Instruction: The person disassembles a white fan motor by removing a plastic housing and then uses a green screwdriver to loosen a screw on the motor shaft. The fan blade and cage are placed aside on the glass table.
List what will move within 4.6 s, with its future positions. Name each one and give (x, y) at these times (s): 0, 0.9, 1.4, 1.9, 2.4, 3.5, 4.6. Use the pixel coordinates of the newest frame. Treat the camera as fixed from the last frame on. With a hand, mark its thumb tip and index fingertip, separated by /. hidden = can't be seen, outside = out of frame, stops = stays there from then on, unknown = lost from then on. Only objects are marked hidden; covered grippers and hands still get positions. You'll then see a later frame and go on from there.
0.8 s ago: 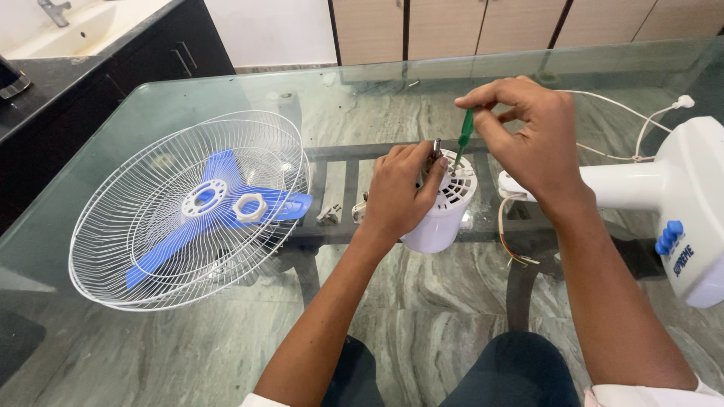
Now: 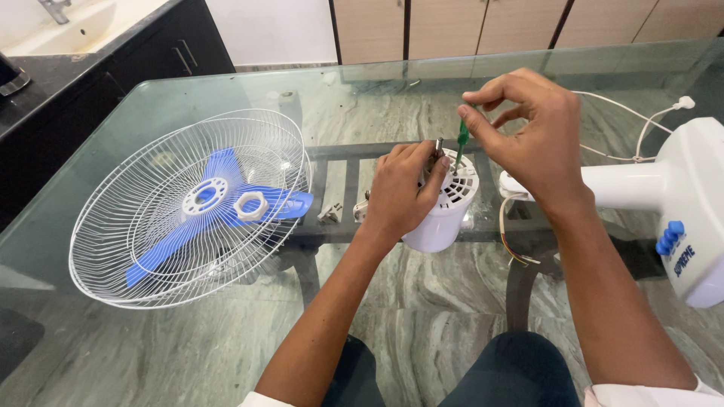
right hand: (465, 106)/(469, 98) (470, 111)/(482, 92) (472, 108)/(471, 102) (470, 108)/(468, 94) (465, 112)/(473, 101) (460, 114)/(471, 99) (454, 113)/(473, 94)

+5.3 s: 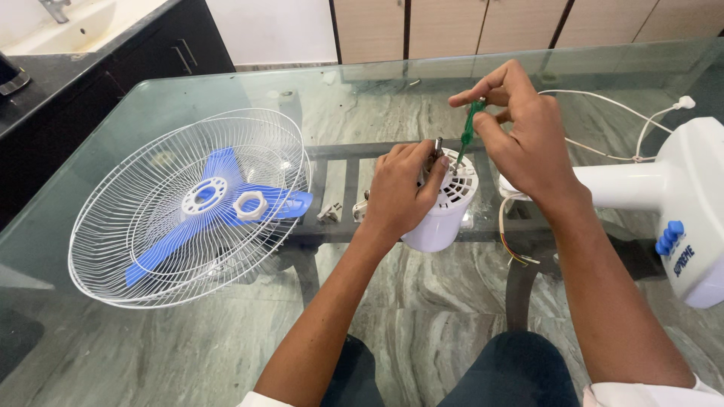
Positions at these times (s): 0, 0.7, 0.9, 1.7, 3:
green screwdriver: (467, 133) (465, 132) (465, 133) (487, 138) (471, 160)
right hand: (480, 112)/(477, 92) (469, 112)/(471, 93) (472, 115)/(468, 96) (461, 157)/(463, 144) (458, 177)/(461, 166)

